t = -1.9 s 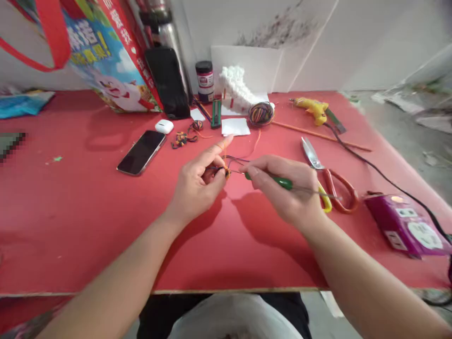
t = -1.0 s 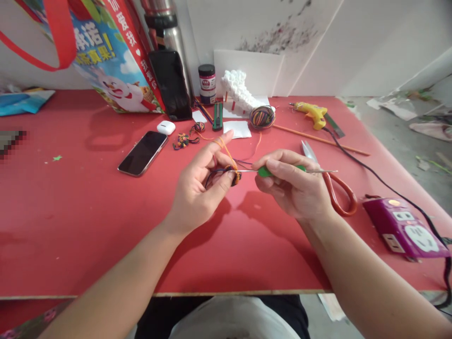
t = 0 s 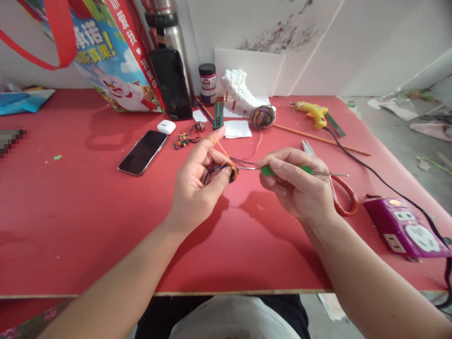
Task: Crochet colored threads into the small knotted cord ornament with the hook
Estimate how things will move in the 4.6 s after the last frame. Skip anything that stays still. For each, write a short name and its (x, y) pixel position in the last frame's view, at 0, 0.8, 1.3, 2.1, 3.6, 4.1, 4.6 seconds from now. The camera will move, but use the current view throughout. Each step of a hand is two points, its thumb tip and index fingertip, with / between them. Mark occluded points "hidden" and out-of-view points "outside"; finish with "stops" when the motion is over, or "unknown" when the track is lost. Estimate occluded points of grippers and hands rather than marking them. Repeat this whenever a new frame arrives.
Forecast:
green-handled crochet hook: (287, 171) (280, 181) (267, 195) (263, 198) (261, 205) (261, 203) (276, 192)
left hand: (234, 166)/(234, 133) (238, 166)/(232, 135) (231, 161)/(219, 131) (234, 167)/(224, 144) (240, 165)/(232, 124) (236, 165)/(225, 128) (232, 171)/(233, 132)
right hand: (265, 161)/(262, 164) (259, 169)/(248, 173) (247, 182)/(231, 176) (240, 186)/(223, 175) (238, 189)/(227, 181) (242, 186)/(233, 181) (250, 179)/(239, 183)

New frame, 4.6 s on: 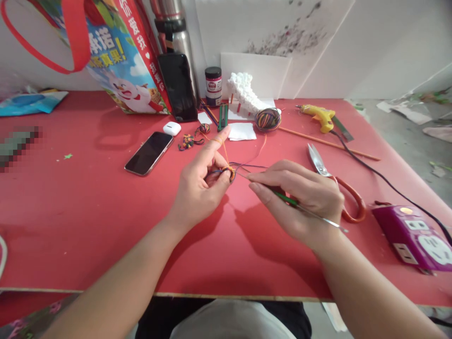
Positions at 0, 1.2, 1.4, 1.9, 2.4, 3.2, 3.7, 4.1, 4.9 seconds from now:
green-handled crochet hook: (281, 196) (280, 179) (276, 178) (273, 176) (274, 174) (271, 175) (268, 173) (262, 173) (255, 177)
small multicolored crocheted cord ornament: (227, 173) (240, 186) (237, 184) (228, 173) (228, 172) (230, 172) (227, 172) (225, 167) (222, 172)
left hand: (236, 173)/(238, 134) (252, 184)/(253, 145) (247, 176)/(249, 144) (247, 177)/(249, 151) (244, 174)/(245, 140) (250, 179)/(244, 147) (248, 179)/(242, 144) (244, 170)/(234, 140) (238, 176)/(233, 139)
right hand: (255, 183)/(244, 186) (271, 175)/(269, 176) (268, 171)/(265, 171) (266, 171)/(262, 170) (264, 166)/(261, 173) (263, 165)/(260, 176) (259, 163)/(256, 173) (254, 157)/(263, 179) (247, 159)/(257, 178)

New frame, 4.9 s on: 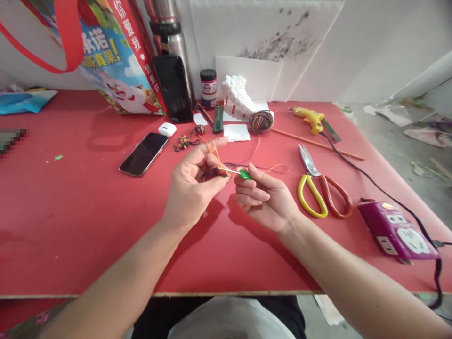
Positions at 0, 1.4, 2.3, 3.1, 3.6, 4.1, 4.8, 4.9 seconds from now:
green-handled crochet hook: (249, 177) (259, 192) (270, 185) (281, 191) (279, 191) (278, 189) (263, 175) (261, 176)
small multicolored crocheted cord ornament: (218, 172) (225, 175) (221, 174) (216, 180) (222, 193) (227, 196) (230, 170) (230, 170)
left hand: (233, 177)/(227, 141) (244, 167)/(233, 139) (227, 165)/(223, 137) (222, 184)/(243, 161) (230, 200)/(255, 181) (237, 206)/(263, 181) (247, 177)/(233, 145) (249, 179)/(232, 147)
right hand: (241, 160)/(251, 178) (241, 193)/(235, 170) (255, 179)/(249, 168) (261, 187)/(258, 183) (270, 188)/(263, 185) (269, 186)/(263, 185) (243, 176)/(250, 165) (241, 179)/(249, 167)

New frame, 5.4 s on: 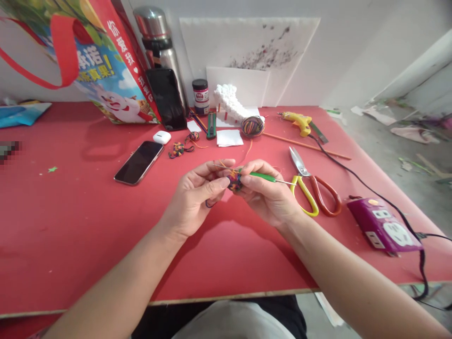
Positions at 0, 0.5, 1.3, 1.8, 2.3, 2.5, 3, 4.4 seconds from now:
green-handled crochet hook: (259, 176) (257, 176) (253, 172) (253, 173) (252, 174) (254, 174) (248, 174) (264, 175)
small multicolored crocheted cord ornament: (234, 180) (232, 180) (230, 175) (228, 175) (228, 178) (229, 179) (227, 179) (216, 176)
left hand: (234, 179)/(234, 164) (233, 177)/(230, 165) (236, 180)/(228, 164) (235, 182)/(225, 163) (239, 187)/(229, 165) (234, 185)/(230, 166) (236, 184)/(225, 173) (219, 173)/(212, 161)
right hand: (240, 177)/(247, 174) (237, 181)/(244, 176) (238, 173)/(244, 170) (233, 177)/(239, 170) (235, 179)/(239, 171) (237, 177)/(240, 172) (245, 163)/(241, 171) (240, 175)/(240, 176)

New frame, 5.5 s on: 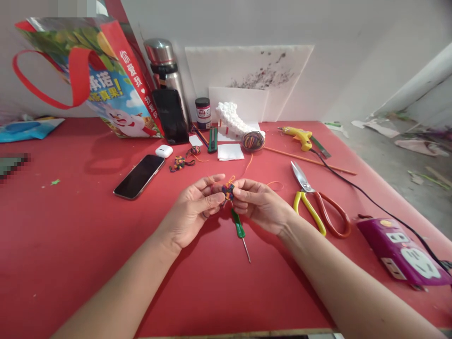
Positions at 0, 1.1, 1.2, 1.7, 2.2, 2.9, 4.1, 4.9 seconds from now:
small multicolored crocheted cord ornament: (227, 191) (225, 193) (224, 193) (222, 197) (220, 197) (223, 198) (226, 201) (225, 201)
left hand: (230, 195)/(224, 178) (228, 192)/(219, 187) (230, 195)/(218, 188) (229, 192)/(215, 191) (220, 190)/(212, 182) (226, 194)/(218, 192) (230, 198)/(227, 193) (231, 197)/(228, 194)
right hand: (233, 190)/(237, 193) (220, 198)/(229, 196) (221, 196)/(228, 195) (226, 193)/(235, 197) (225, 203)/(228, 193) (236, 195)/(243, 187) (237, 192)/(233, 192) (234, 189)/(247, 192)

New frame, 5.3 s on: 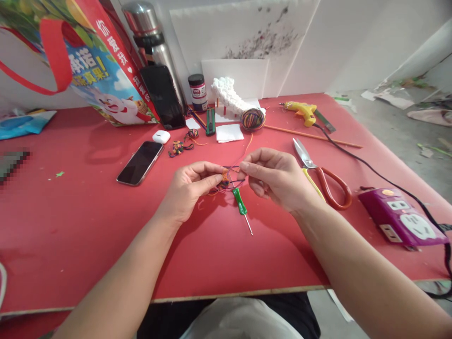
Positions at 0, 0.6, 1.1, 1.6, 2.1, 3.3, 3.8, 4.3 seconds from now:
left hand: (228, 176)/(226, 172) (226, 176)/(222, 171) (234, 180)/(232, 177) (229, 178)/(231, 175) (230, 175)/(235, 176) (235, 178)/(233, 175) (233, 177)/(228, 175) (234, 176)/(225, 178)
right hand: (236, 161)/(247, 169) (234, 172)/(240, 176) (234, 171)/(241, 170) (228, 185)/(231, 171) (236, 184)/(235, 173) (238, 179)/(229, 174) (236, 177)/(235, 177) (238, 177)/(235, 178)

